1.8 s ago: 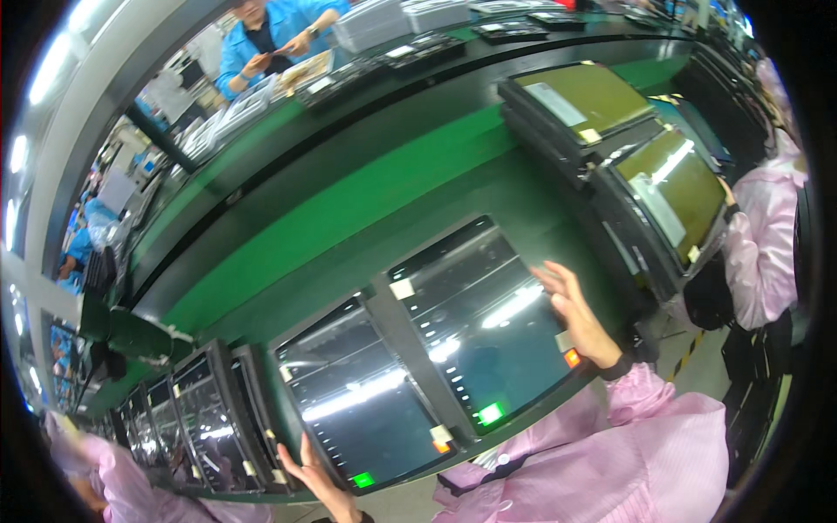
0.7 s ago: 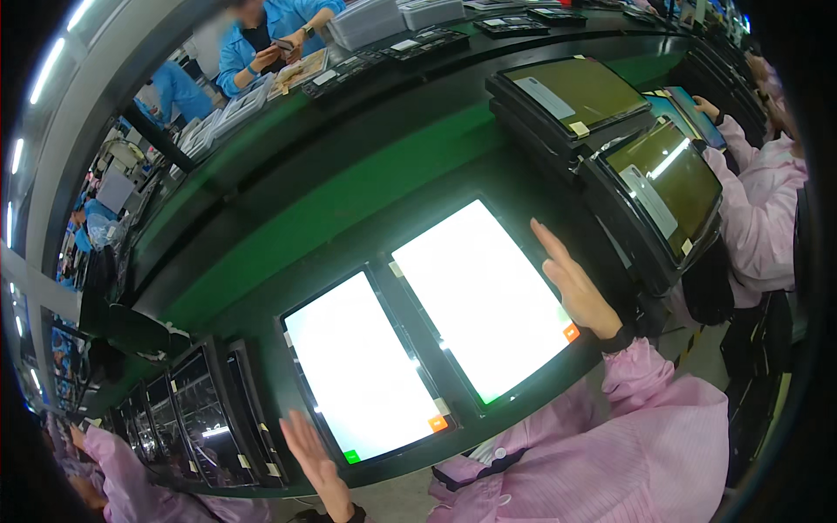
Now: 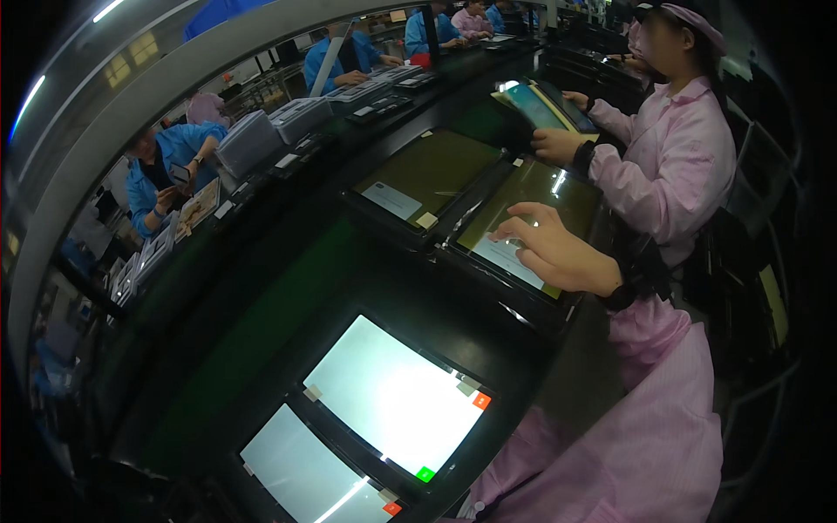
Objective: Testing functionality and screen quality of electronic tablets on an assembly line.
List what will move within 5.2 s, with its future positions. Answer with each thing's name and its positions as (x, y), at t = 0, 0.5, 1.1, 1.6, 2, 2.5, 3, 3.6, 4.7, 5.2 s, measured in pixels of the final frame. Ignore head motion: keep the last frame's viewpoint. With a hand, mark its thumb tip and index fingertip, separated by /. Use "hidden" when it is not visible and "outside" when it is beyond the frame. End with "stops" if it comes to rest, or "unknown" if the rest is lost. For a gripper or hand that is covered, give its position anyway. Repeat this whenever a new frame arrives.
left hand: outside outside outside/(267, 519) outside outside outside outside outside outside outside
right hand: (526, 250)/(503, 231) (404, 186)/(385, 180) (611, 197)/(597, 185) (517, 157)/(502, 147) (589, 243)/(561, 227) (575, 247)/(548, 231) (462, 209)/(438, 203) (479, 215)/(448, 204) (457, 354)/(461, 350) (448, 449)/(439, 435)

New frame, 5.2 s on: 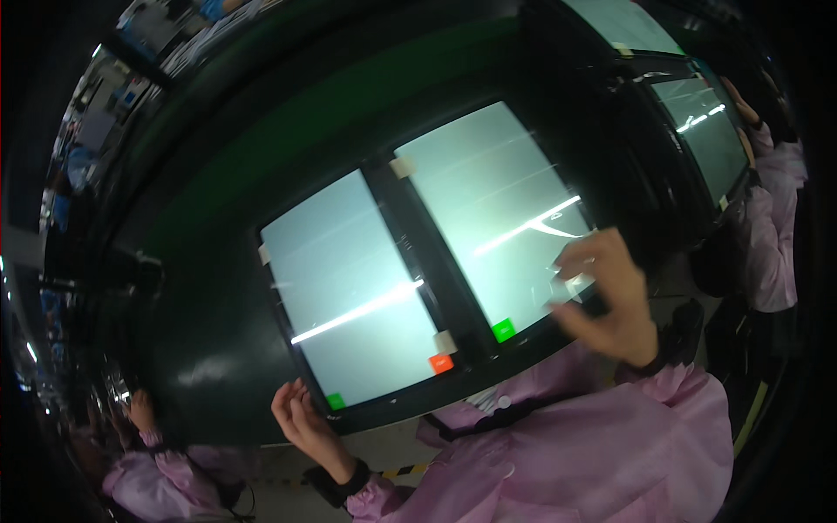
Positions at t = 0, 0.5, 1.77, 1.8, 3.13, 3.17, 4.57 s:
left hand: (288, 401)/(283, 383) (296, 402)/(289, 385) (318, 433)/(305, 411) (310, 429)/(294, 407) (266, 296)/(246, 261) (266, 295)/(246, 260) (428, 408)/(421, 357)
right hand: (550, 310)/(558, 285) (411, 398)/(403, 393) (554, 336)/(535, 322) (556, 319)/(535, 303) (447, 183)/(424, 162) (443, 183)/(421, 162) (605, 290)/(580, 255)

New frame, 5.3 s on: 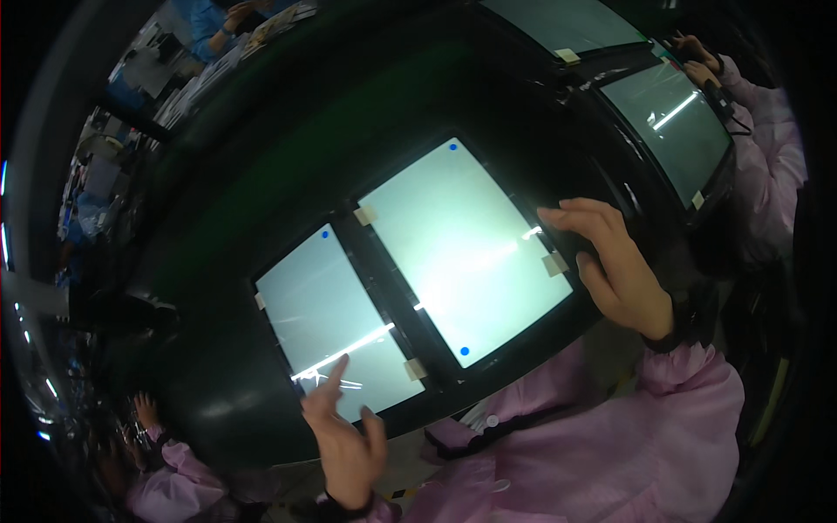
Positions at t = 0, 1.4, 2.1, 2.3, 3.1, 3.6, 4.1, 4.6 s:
left hand: (359, 412)/(330, 377) (323, 386)/(314, 352) (333, 441)/(315, 410) (316, 399)/(303, 363) (319, 367)/(308, 335) (338, 455)/(321, 430) (317, 447)/(291, 435) (302, 379)/(283, 352)
right hand: (588, 262)/(557, 218) (502, 293)/(475, 264) (520, 365)/(483, 335) (555, 323)/(532, 284) (580, 308)/(561, 270) (563, 321)/(539, 288) (566, 292)/(541, 245) (496, 255)/(462, 227)

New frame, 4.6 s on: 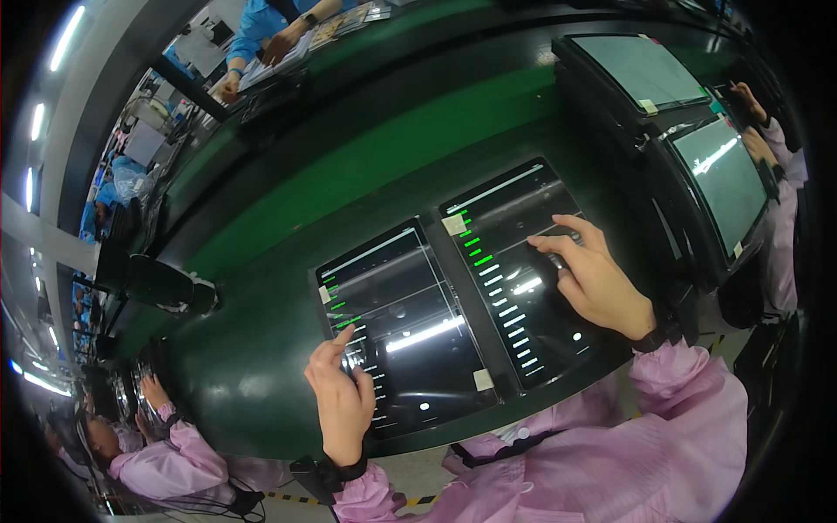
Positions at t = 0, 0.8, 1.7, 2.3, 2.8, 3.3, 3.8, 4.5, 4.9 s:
left hand: (353, 375)/(341, 346) (389, 278)/(386, 242) (343, 376)/(327, 344) (396, 465)/(367, 439) (462, 432)/(465, 385) (415, 315)/(416, 273) (424, 367)/(419, 320) (412, 343)/(413, 298) (422, 368)/(423, 326)
right hand: (565, 275)/(540, 245) (478, 235)/(460, 206) (585, 243)/(575, 216) (621, 370)/(613, 329) (560, 386)/(539, 347) (494, 276)/(480, 242) (530, 298)/(511, 266) (511, 294)/(516, 286) (528, 314)/(516, 290)

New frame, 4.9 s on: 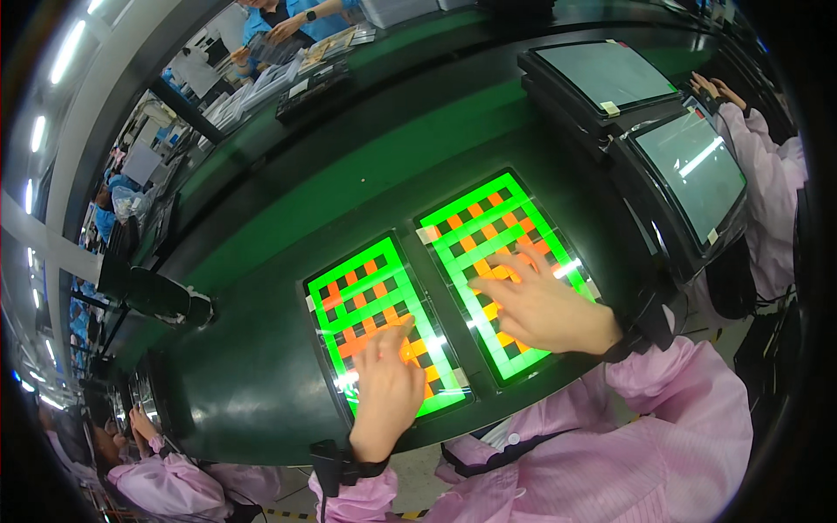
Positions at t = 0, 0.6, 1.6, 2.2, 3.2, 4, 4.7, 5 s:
left hand: (405, 370)/(404, 330) (371, 416)/(361, 381) (356, 400)/(355, 362) (346, 328)/(339, 285) (407, 447)/(409, 409) (361, 431)/(361, 413) (362, 430)/(357, 410) (364, 425)/(367, 404)
right hand: (503, 315)/(490, 293) (552, 319)/(535, 292) (554, 260)/(527, 240) (553, 369)/(530, 341) (520, 224)/(496, 196) (511, 224)/(493, 196) (608, 334)/(585, 307) (562, 255)/(542, 225)

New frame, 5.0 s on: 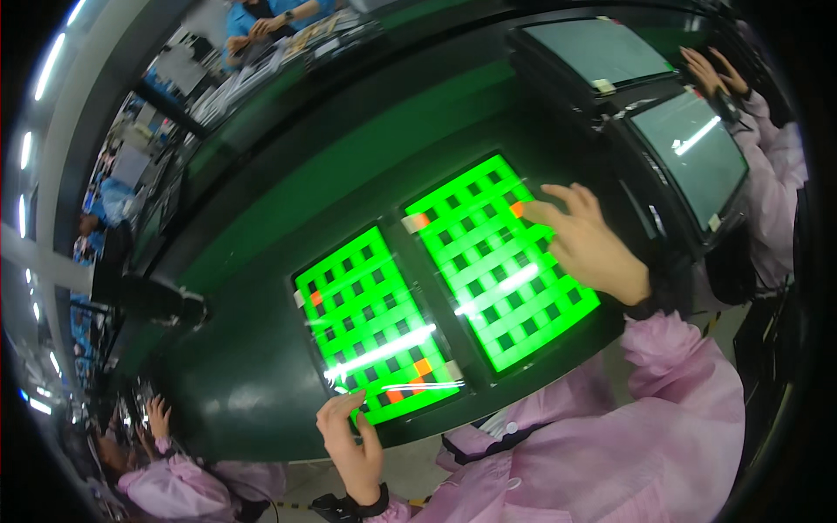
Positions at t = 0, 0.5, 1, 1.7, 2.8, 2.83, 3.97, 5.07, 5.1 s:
black tray holding two tablets: (434, 301) (434, 301) (428, 305) (247, 387) (212, 410) (206, 393) (206, 393) hidden hidden
black tray holding two tablets: (645, 94) (645, 94) (645, 94) (645, 94) (645, 94) (645, 94) (645, 94) (616, 132) (610, 134)
left hand: (359, 421)/(360, 401) (376, 435)/(379, 405) (329, 345)/(309, 311) (303, 450)/(277, 451) (249, 448)/(235, 448) (262, 459)/(248, 457) (366, 347)/(299, 339) (540, 287)/(536, 268) (527, 289)/(524, 272)
right hand: (556, 242)/(534, 211) (608, 260)/(582, 236) (593, 256)/(580, 225) (386, 359)/(360, 321) (369, 321)/(361, 290) (363, 322)/(356, 294) (561, 364)/(549, 338) (704, 281)/(671, 278) (700, 278)/(665, 275)

